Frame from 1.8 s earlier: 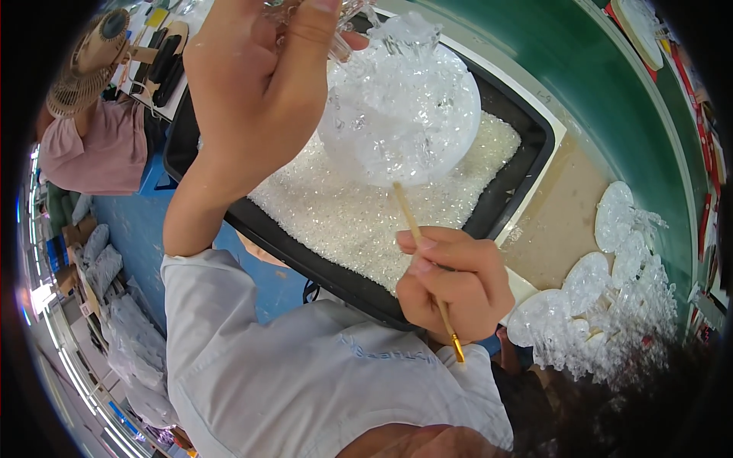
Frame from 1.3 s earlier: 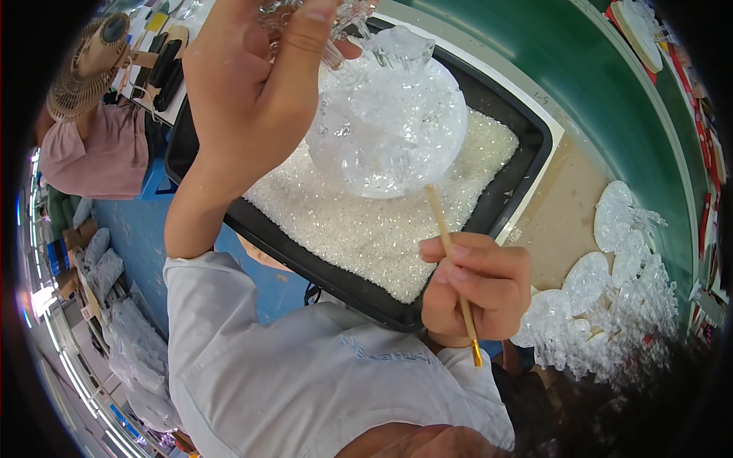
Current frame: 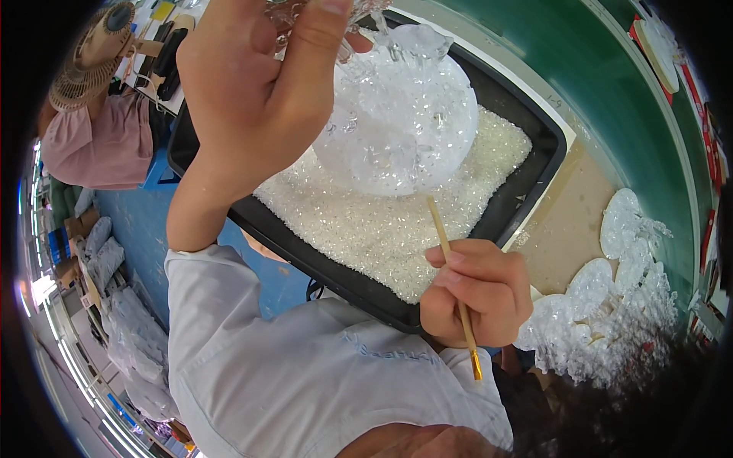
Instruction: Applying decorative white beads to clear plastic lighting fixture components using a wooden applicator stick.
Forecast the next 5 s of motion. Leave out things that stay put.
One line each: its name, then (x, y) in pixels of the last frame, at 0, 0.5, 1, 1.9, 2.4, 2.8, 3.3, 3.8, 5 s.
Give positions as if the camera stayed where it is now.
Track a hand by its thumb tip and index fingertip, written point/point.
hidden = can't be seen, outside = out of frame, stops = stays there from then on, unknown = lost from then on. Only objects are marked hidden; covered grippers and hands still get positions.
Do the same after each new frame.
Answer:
clear plastic ornament with round white base: (389, 100) (386, 98) (389, 98) (385, 98) (383, 98) (385, 100) (385, 100) (382, 108) (378, 150)
small wooden brush with gold ferrule: (456, 290) (455, 287) (451, 284) (446, 285) (441, 287) (439, 285) (459, 283) stops
left hand: outside outside outside outside outside (336, 0)/outside outside outside (319, 139)/(359, 97)
right hand: (442, 267)/(446, 275) (442, 264)/(448, 270) (438, 256)/(441, 266) (437, 263)/(440, 272) (424, 263)/(432, 272) (414, 263)/(421, 274) (442, 263)/(451, 265) (448, 254)/(455, 262) (454, 265)/(458, 271)

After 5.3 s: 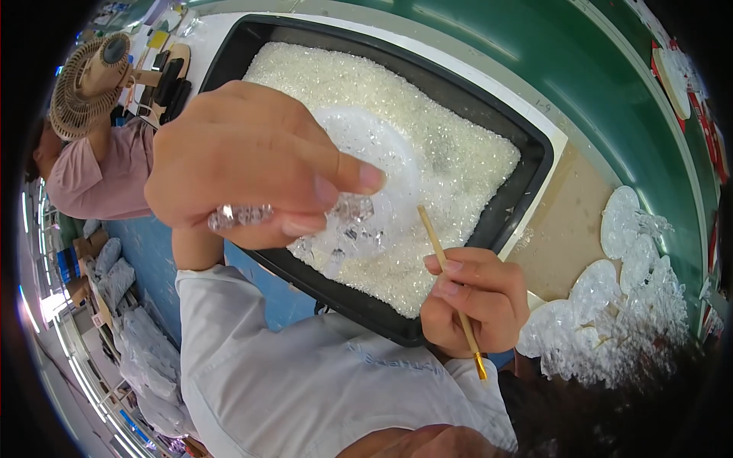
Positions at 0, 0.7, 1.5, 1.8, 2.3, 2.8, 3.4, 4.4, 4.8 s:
clear plastic ornament with round white base: (349, 200) (364, 220) (354, 233) (350, 232) (348, 233) (345, 233) (350, 237) (333, 235) (340, 229)
small wooden brush with gold ferrule: (454, 293) (451, 285) (448, 282) (448, 283) (447, 284) (449, 283) (445, 281) (441, 258) (434, 226)
left hand: (313, 259)/(305, 193) (326, 338)/(319, 274) (323, 365)/(310, 310) (318, 366)/(309, 308) (317, 362)/(306, 309) (310, 364)/(296, 307) (321, 360)/(308, 313) (342, 362)/(335, 329) (346, 351)/(332, 318)
right hand: (446, 276)/(449, 286) (432, 272)/(444, 283) (427, 274)/(446, 282) (427, 277)/(449, 283) (425, 273)/(448, 285) (428, 277)/(450, 285) (425, 274)/(446, 281) (417, 245)/(425, 240) (398, 212)/(402, 203)

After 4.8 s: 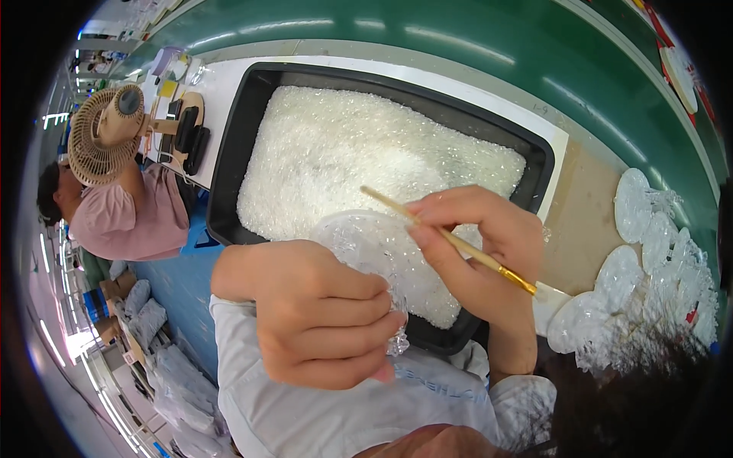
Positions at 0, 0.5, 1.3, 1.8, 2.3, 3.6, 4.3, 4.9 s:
clear plastic ornament with round white base: (372, 254) (383, 251) (377, 244) (379, 237) (374, 202) (386, 243) (377, 240) (409, 246)
small wooden brush with gold ferrule: (455, 242) (488, 240) (511, 277) (502, 299) (533, 271) (481, 276) (475, 285) (483, 284)
left hand: (387, 363)/(373, 334) (393, 360)/(380, 329) (352, 349)/(336, 304) (335, 352)/(321, 295) (322, 143)/(328, 131) (387, 124)/(370, 111) (391, 152)/(375, 148) (410, 149)/(401, 147)
right hand: (422, 233)/(424, 225) (452, 216)/(454, 173) (480, 293)/(507, 283) (462, 304)/(471, 295) (538, 274)/(565, 206) (451, 245)/(459, 250) (440, 259)/(445, 255) (459, 266)/(464, 265)

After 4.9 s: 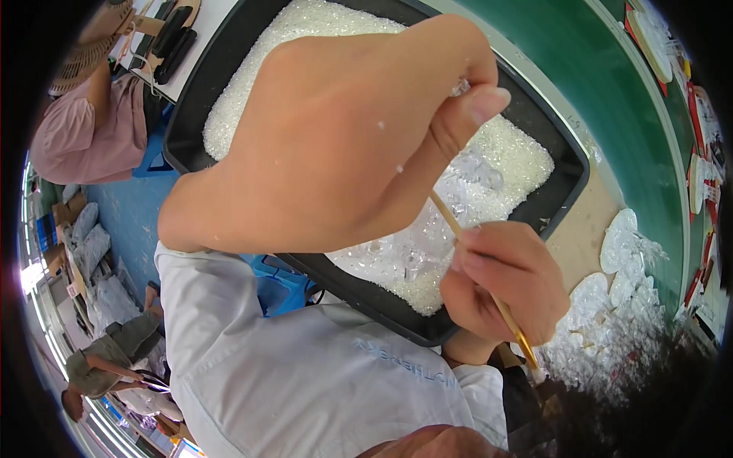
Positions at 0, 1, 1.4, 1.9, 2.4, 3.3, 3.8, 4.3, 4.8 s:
clear plastic ornament with round white base: (433, 222) (431, 216) (433, 215) (429, 239) (394, 282) hidden hidden hidden hidden
small wooden brush with gold ferrule: (489, 283) (487, 297) (494, 307) (491, 318) (500, 321) (475, 351) (518, 317) (459, 351) (472, 349)
left hand: (478, 100)/(458, 94) (453, 114)/(432, 99) (456, 121)/(432, 102) (437, 158)/(438, 139) (459, 157)/(456, 149) (468, 203)/(464, 152) (489, 148)/(477, 108) (421, 212)/(422, 184) (434, 204)/(436, 174)
right hand: (462, 254)/(477, 257) (445, 271)/(471, 272) (462, 284)/(485, 289) (454, 291)/(472, 295) (463, 309)/(483, 307) (441, 324)/(447, 332) (485, 299)/(496, 299) (432, 323)/(431, 330) (438, 317)/(439, 321)

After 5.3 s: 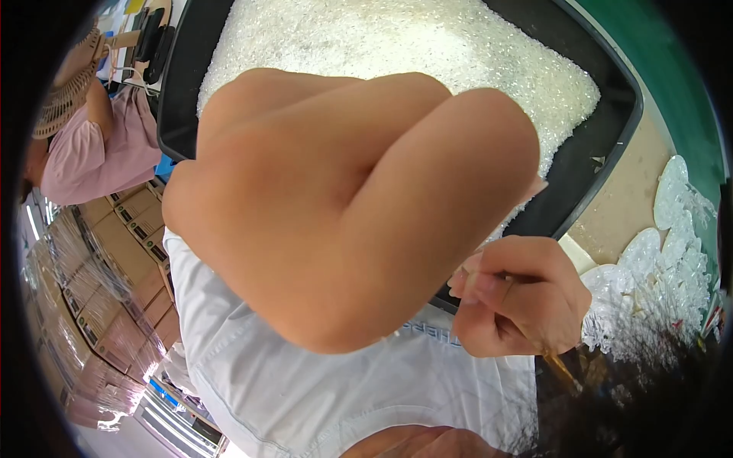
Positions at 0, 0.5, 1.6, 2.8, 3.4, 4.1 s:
small wooden brush with gold ferrule: (519, 321) (516, 324) (505, 329) (572, 302) (595, 299) (581, 296)
left hand: (440, 107)/(428, 76) (408, 139)/(394, 112) (466, 154)/(446, 134) (467, 172)/(438, 144) (453, 185)/(436, 164) (456, 184)/(450, 164)
right hand: (475, 280)/(480, 291) (472, 282)/(474, 296) (465, 312)/(482, 319) (541, 280)/(560, 276) (532, 268)/(552, 268) (541, 269)/(557, 275)

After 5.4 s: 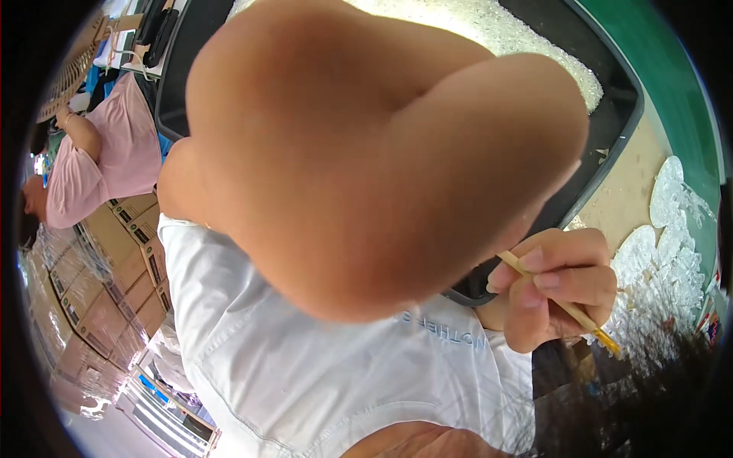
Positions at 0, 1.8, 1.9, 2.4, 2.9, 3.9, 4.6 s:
clear plastic ornament with round white base: hidden (395, 95) (396, 92) (396, 91) (393, 49) (368, 15) (369, 6)
small wooden brush with gold ferrule: (555, 298) (467, 279) (469, 280) (459, 278) (472, 251) (507, 212) (506, 209)
right hand: (523, 283)/(547, 281) (455, 238)/(432, 208) (457, 238)/(434, 208) (448, 240)/(430, 215) (457, 214)/(471, 193) (500, 208)/(524, 170) (495, 206)/(516, 179)

